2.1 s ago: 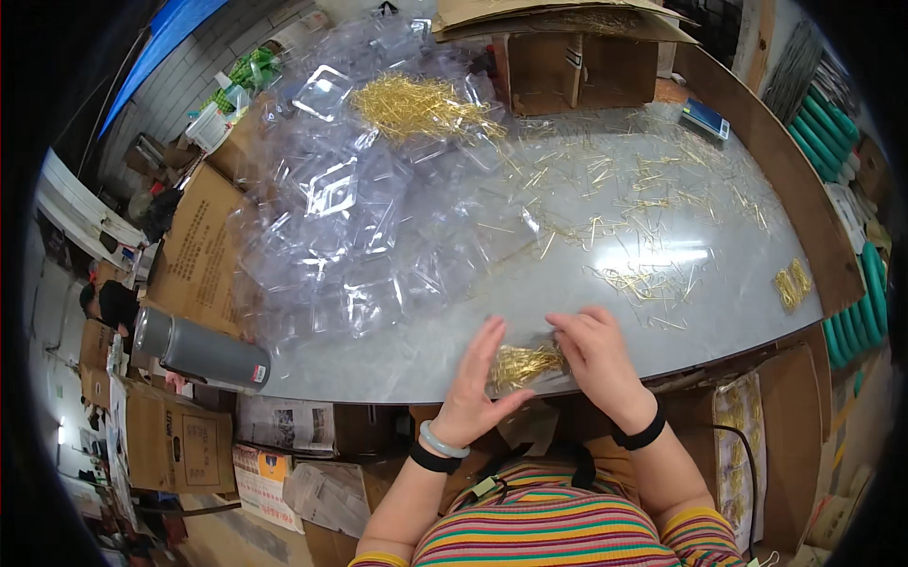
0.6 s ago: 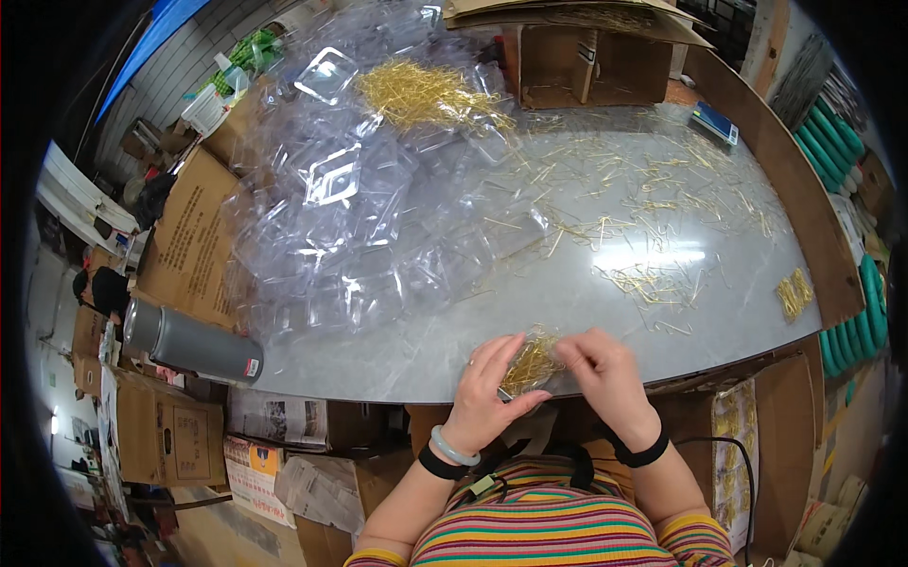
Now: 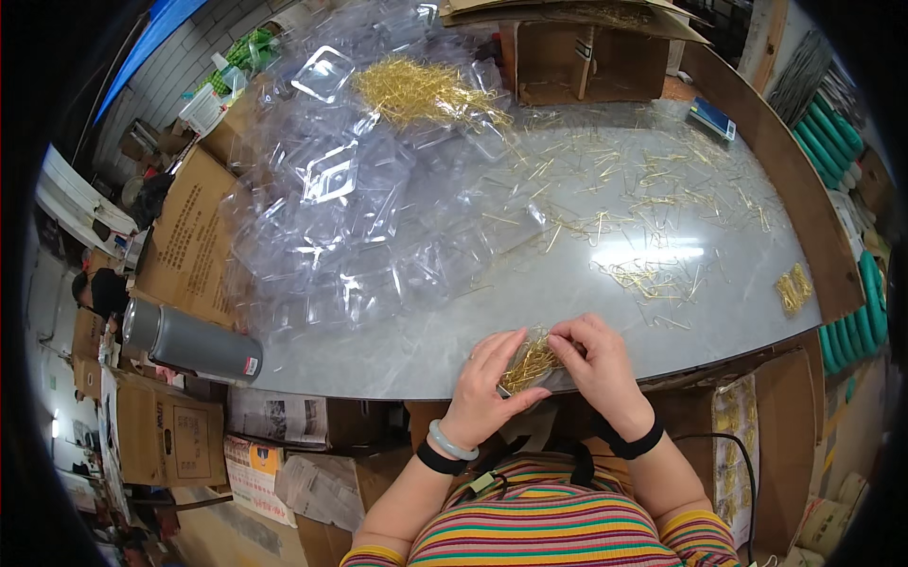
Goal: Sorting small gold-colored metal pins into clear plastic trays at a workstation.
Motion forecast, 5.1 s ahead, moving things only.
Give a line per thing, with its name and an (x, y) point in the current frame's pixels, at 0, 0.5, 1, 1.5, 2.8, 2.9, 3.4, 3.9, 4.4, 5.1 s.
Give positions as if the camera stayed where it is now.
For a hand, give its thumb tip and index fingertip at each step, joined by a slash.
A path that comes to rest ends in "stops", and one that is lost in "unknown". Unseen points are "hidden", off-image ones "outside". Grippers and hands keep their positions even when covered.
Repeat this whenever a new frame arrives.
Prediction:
left hand: (544, 393)/(524, 330) (546, 394)/(524, 332) (545, 391)/(523, 330) (548, 390)/(528, 330) (519, 387)/(500, 328) (520, 387)/(501, 330) (542, 389)/(518, 328) (546, 391)/(528, 335) stops
right hand: (558, 336)/(557, 333) (554, 333)/(556, 333) (557, 351)/(560, 345) (555, 326)/(558, 323) (530, 361)/(535, 337) (530, 359)/(535, 335) (554, 353)/(567, 313) (565, 340)/(566, 329) (567, 325)/(570, 325) (562, 336)/(565, 337)

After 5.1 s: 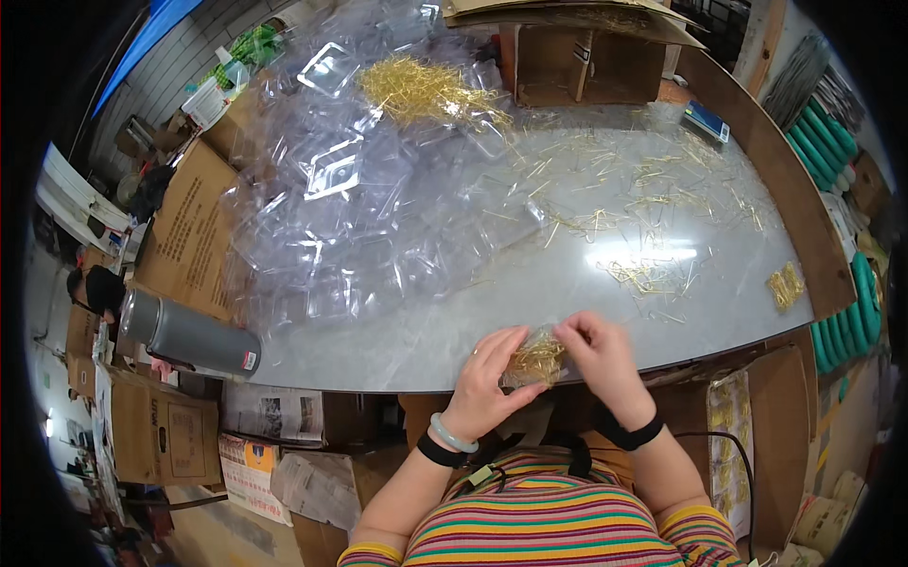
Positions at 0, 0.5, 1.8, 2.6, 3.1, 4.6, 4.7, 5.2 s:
clear plastic tray of gold pins: (535, 359) (540, 353) (536, 362) (536, 358) (550, 341) (547, 343) stops
left hand: (540, 386)/(527, 329) (541, 373)/(532, 326) (540, 404)/(515, 316) (508, 384)/(489, 305) (513, 364)/(503, 325) (546, 402)/(519, 329) (547, 401)/(518, 329) (561, 422)/(531, 324)
right hand: (560, 330)/(563, 331) (567, 341)/(564, 319) (532, 389)/(547, 330) (521, 391)/(529, 340) (533, 359)/(544, 314) (539, 352)/(557, 312) (540, 355)/(561, 316) (531, 378)/(552, 315)

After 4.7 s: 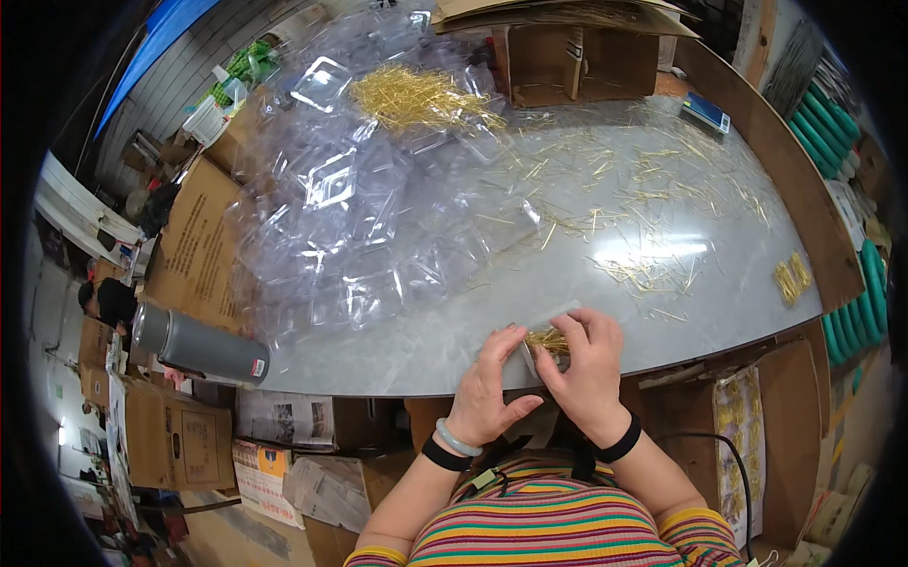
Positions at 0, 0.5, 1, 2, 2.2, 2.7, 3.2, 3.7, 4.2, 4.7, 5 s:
left hand: (543, 403)/(514, 332) (558, 423)/(525, 326) (553, 427)/(519, 325) (553, 398)/(532, 339) (547, 391)/(519, 330) (546, 376)/(533, 327) (527, 359)/(494, 313) (559, 379)/(527, 328) (554, 376)/(527, 330) (552, 387)/(531, 329) (545, 408)/(513, 320)
right hand: (538, 357)/(557, 318) (529, 380)/(548, 317) (549, 366)/(547, 322) (544, 375)/(557, 311) (555, 373)/(579, 298) (572, 356)/(574, 309) (587, 342)/(587, 310) (588, 342)/(590, 322) (571, 342)/(577, 309) (539, 375)/(544, 329) (534, 387)/(536, 337)

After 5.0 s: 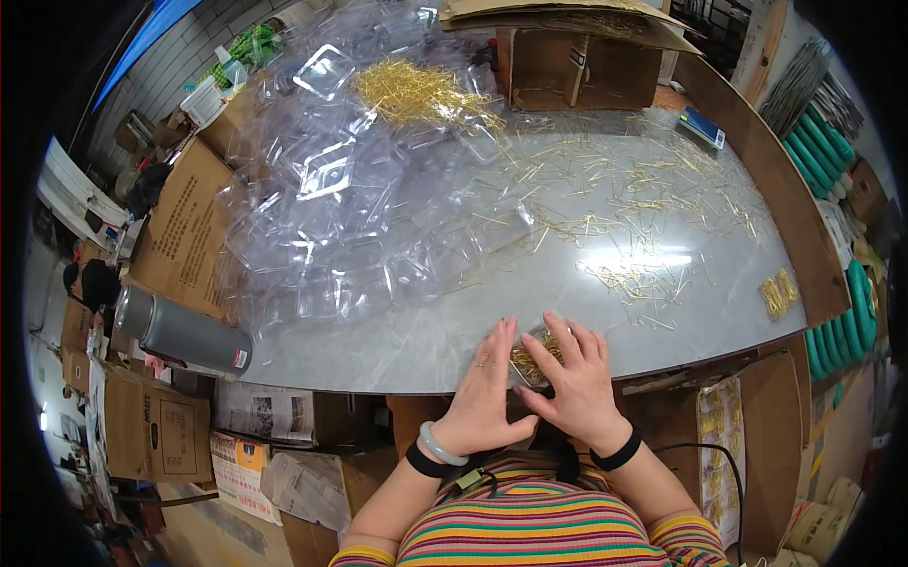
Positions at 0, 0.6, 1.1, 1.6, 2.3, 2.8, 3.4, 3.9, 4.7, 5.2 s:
clear plastic tray of gold pins: (535, 359) (542, 344) (542, 349) (547, 340) (508, 334) (485, 334) (487, 318) (473, 290) stops
small bunch of loose gold pins: (636, 281) (636, 281) (636, 281) (636, 281) (600, 314) (576, 316) (583, 321) (562, 324) (562, 336) (567, 339)
left hand: (533, 411)/(506, 321) (550, 407)/(531, 338) (550, 431)/(518, 334) (560, 405)/(531, 323) (498, 371)/(492, 329) (469, 367)/(465, 320) (484, 357)/(473, 312) (531, 374)/(518, 321) (555, 361)/(552, 310) (548, 361)/(565, 325)
right hand: (523, 389)/(527, 339) (536, 384)/(553, 312) (521, 377)/(536, 331) (541, 371)/(566, 308) (558, 361)/(579, 312) (527, 347)/(538, 301) (590, 327)/(618, 291) (565, 362)/(581, 314) (591, 319)/(576, 302) (599, 319)/(595, 307)

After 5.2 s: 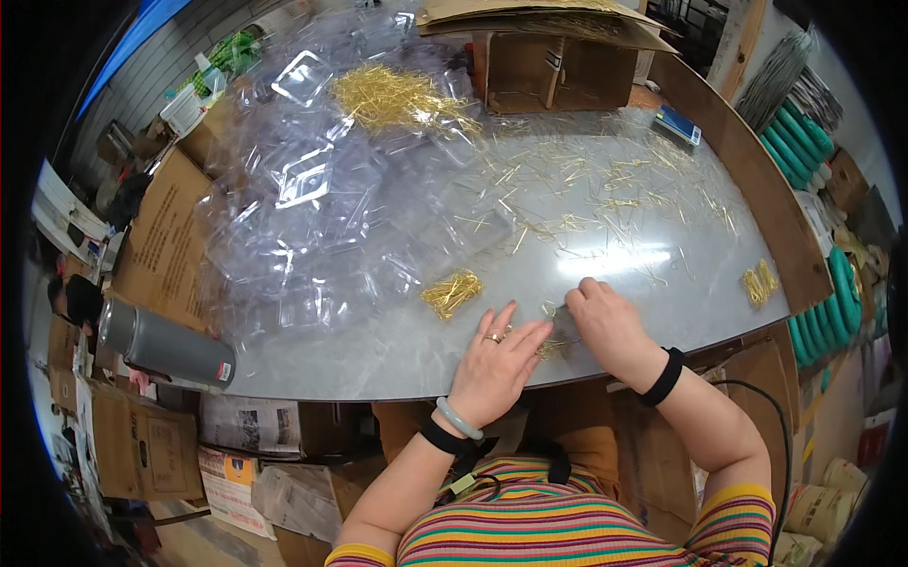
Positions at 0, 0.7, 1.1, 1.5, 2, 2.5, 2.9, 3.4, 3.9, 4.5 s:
small bunch of loose gold pins: (549, 337) (552, 336) (546, 341) (531, 340) (523, 350) (527, 351) (532, 349) (539, 355) (545, 351) (532, 352)
left hand: (532, 360)/(547, 324) (532, 364)/(535, 315) (527, 361)/(535, 318) (525, 365)/(525, 308) (514, 378)/(514, 326) (503, 364)/(509, 351) (499, 383)/(488, 334) (512, 368)/(522, 324) (521, 368)/(533, 335) (515, 367)/(522, 316)
right hand: (581, 317)/(576, 305) (591, 347)/(582, 313) (561, 353)/(556, 298) (541, 359)/(534, 314) (545, 363)/(537, 345) (540, 365)/(535, 335) (547, 370)/(547, 325) (572, 368)/(577, 309) (566, 363)/(562, 327) (534, 373)/(534, 330)

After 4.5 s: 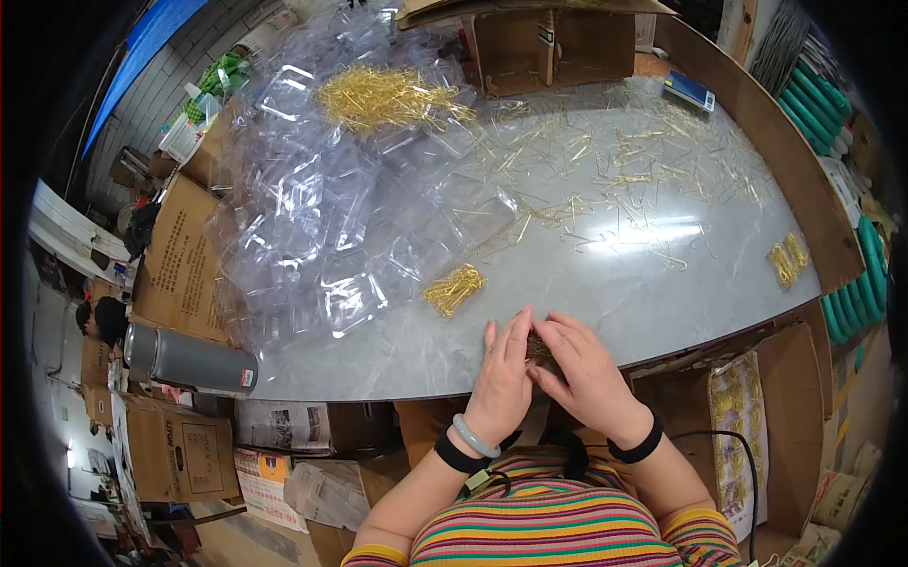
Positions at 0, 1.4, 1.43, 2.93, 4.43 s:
clear plastic tray of gold pins: (453, 288) (453, 288) (453, 288) (499, 434) (514, 429)
left hand: (526, 361)/(528, 309) (441, 344)/(435, 331) (426, 333)/(423, 329) (477, 425)/(492, 406) (495, 406)/(517, 397)
right hand: (543, 367)/(541, 323) (568, 356)/(554, 334) (568, 355)/(555, 334) (527, 436)/(514, 414) (534, 428)/(522, 412)

